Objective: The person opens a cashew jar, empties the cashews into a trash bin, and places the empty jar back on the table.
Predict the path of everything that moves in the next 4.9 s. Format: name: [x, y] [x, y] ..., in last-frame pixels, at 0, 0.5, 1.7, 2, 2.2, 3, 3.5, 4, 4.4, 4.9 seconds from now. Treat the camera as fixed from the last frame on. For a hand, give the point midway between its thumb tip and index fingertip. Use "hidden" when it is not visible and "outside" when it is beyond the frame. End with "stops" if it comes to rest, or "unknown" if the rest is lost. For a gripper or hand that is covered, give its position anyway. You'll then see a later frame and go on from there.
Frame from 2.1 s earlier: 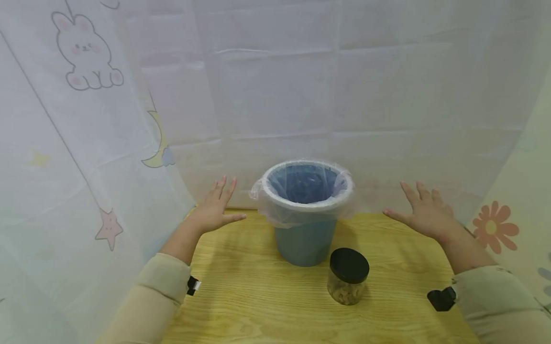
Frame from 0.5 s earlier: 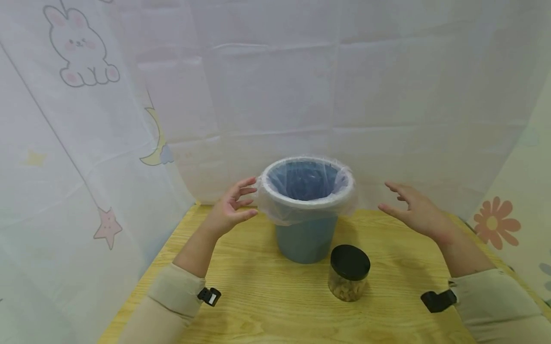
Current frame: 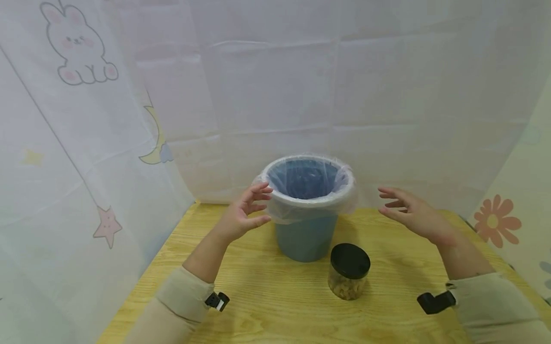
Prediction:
left hand: [274, 202] [289, 210] [311, 232] [318, 238] [323, 241] [337, 249] [339, 253] [343, 256] [345, 257] [346, 259]
right hand: [385, 199] [385, 205] [381, 218] [381, 221] [381, 223] [377, 233] [375, 240] [373, 247] [370, 252] [369, 258]

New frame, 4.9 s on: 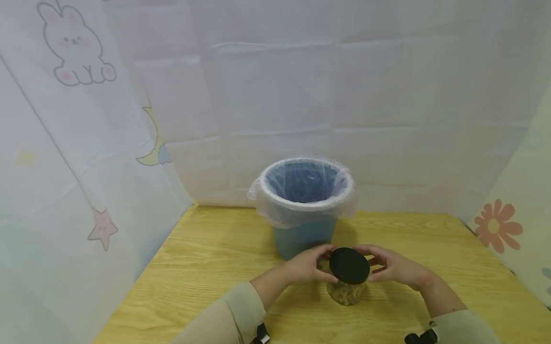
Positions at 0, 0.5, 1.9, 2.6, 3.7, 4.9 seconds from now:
clear cashew jar with black lid: [348, 276] [348, 276] [348, 277] [351, 274] [351, 265] [338, 254]
left hand: [345, 264] [345, 265] [348, 273] [352, 269] [351, 260] [337, 249]
right hand: [368, 262] [364, 267] [360, 272] [364, 270] [364, 260] [350, 251]

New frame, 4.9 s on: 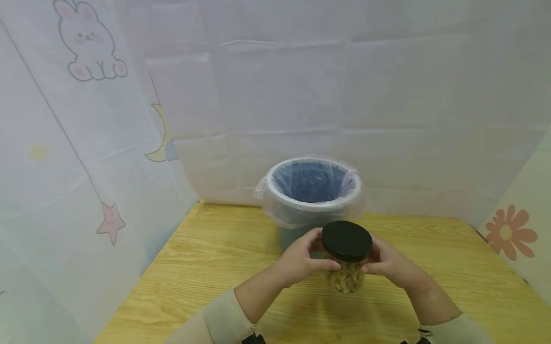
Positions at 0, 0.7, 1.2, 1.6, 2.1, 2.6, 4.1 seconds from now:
left hand: [344, 251] [342, 247] [342, 248] [340, 246] [339, 240] [339, 238] [342, 244]

